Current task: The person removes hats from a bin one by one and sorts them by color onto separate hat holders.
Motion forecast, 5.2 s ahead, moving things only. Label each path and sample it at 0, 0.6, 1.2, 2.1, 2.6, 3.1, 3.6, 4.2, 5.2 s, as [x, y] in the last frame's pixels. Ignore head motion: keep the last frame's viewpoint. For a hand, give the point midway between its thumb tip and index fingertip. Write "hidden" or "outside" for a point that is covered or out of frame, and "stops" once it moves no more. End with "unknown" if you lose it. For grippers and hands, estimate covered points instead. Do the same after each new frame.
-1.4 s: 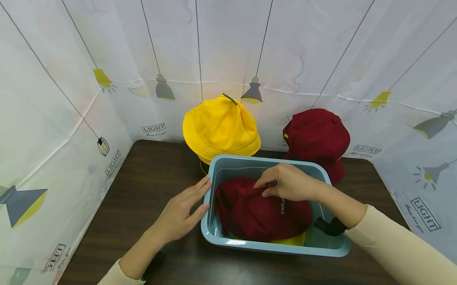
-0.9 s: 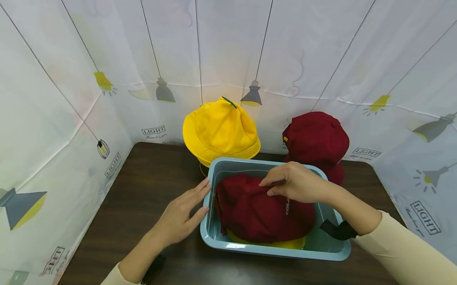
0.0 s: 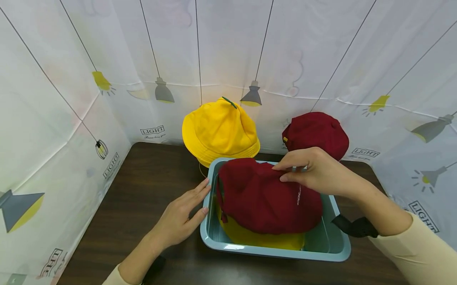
dark red baseball cap: [270, 197] [276, 181] [293, 156] [319, 124] [328, 120] [333, 126] [332, 132] [327, 136] [320, 142]
right hand: [283, 176] [295, 161] [321, 135] [359, 97] [363, 94] [361, 101] [357, 108] [353, 113] [347, 126]

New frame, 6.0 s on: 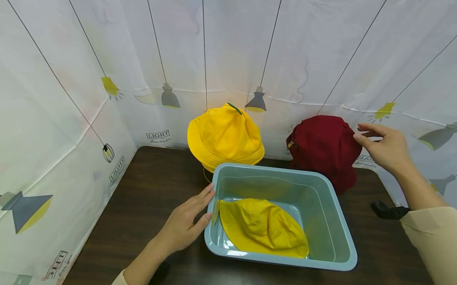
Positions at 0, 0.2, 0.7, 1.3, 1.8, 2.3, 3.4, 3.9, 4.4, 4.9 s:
right hand: [359, 130] [360, 128] [353, 128] [331, 141] [310, 158] [293, 171] [274, 195] [271, 199] [274, 209] [274, 206]

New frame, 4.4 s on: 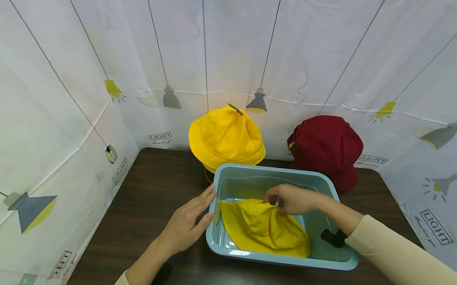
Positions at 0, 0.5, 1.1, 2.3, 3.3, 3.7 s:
yellow bucket hat: [266, 228] [267, 227] [271, 223] [276, 204] [271, 177] [269, 148]
right hand: [275, 209] [275, 206] [278, 199] [288, 174] [290, 140] [292, 114]

